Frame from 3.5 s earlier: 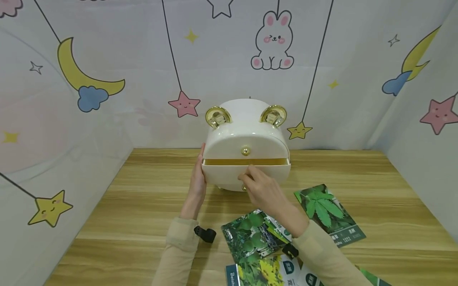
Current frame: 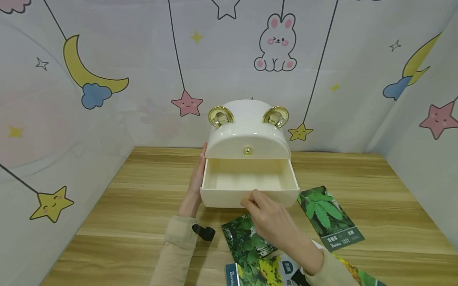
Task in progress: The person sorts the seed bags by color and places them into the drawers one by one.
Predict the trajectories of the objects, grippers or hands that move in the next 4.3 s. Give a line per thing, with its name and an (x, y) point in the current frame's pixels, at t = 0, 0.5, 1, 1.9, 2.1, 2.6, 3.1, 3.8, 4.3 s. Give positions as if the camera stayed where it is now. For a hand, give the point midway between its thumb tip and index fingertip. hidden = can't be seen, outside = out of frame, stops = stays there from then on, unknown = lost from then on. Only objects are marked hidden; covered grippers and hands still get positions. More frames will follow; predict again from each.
right hand: (242, 203) (242, 206) (241, 207) (238, 215) (239, 219) (239, 229) (243, 242) (256, 257) (267, 269)

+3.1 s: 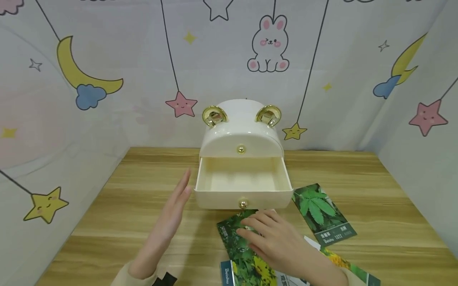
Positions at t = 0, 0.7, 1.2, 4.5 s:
left hand: (186, 175) (191, 201) (214, 226) outside
right hand: (237, 238) (250, 253) (260, 265) outside

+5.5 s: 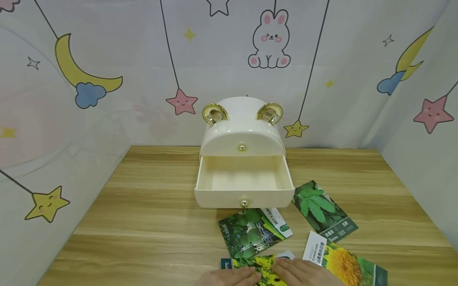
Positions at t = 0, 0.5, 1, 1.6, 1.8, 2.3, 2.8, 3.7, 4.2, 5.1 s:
seed bag with small yellow sunflowers: (264, 270) (263, 269) (263, 261) (261, 252) (261, 249) (261, 234) (257, 217) (250, 196) (247, 186) (246, 179)
left hand: outside outside outside (244, 278) (243, 277) (244, 267) (236, 244) (226, 207) (218, 195) (216, 187)
right hand: outside outside outside (280, 281) (282, 279) (286, 270) (287, 243) (279, 202) (273, 192) (271, 188)

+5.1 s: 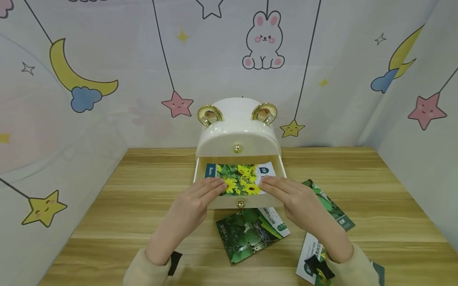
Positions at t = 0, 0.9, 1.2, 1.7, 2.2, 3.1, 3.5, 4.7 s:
left hand: (212, 188) (213, 179) (215, 175) (217, 173) (217, 172) (217, 171) (217, 174) (230, 191)
right hand: (267, 188) (263, 180) (258, 176) (256, 173) (253, 173) (255, 176) (254, 177) (263, 190)

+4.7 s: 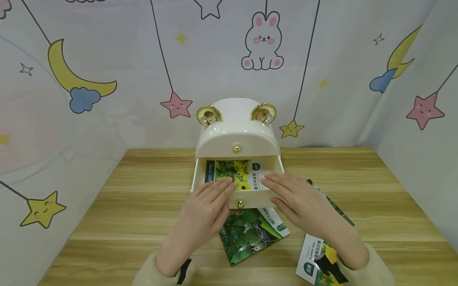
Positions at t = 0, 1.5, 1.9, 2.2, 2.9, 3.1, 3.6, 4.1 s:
left hand: (229, 192) (257, 214) (265, 218) (269, 222) (284, 243) (289, 248) (298, 265) (309, 275)
right hand: (263, 190) (285, 220) (291, 229) (299, 237) (310, 258) (316, 266) (328, 277) (331, 282)

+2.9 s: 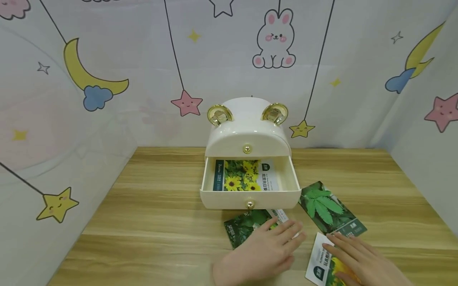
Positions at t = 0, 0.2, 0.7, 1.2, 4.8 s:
seed bag with large orange-yellow flower: (338, 269) (338, 269) (338, 269) (344, 267) (353, 265)
left hand: (294, 246) (300, 251) (309, 269) (319, 279) (334, 279)
right hand: (321, 262) (326, 270) (339, 281) outside unknown

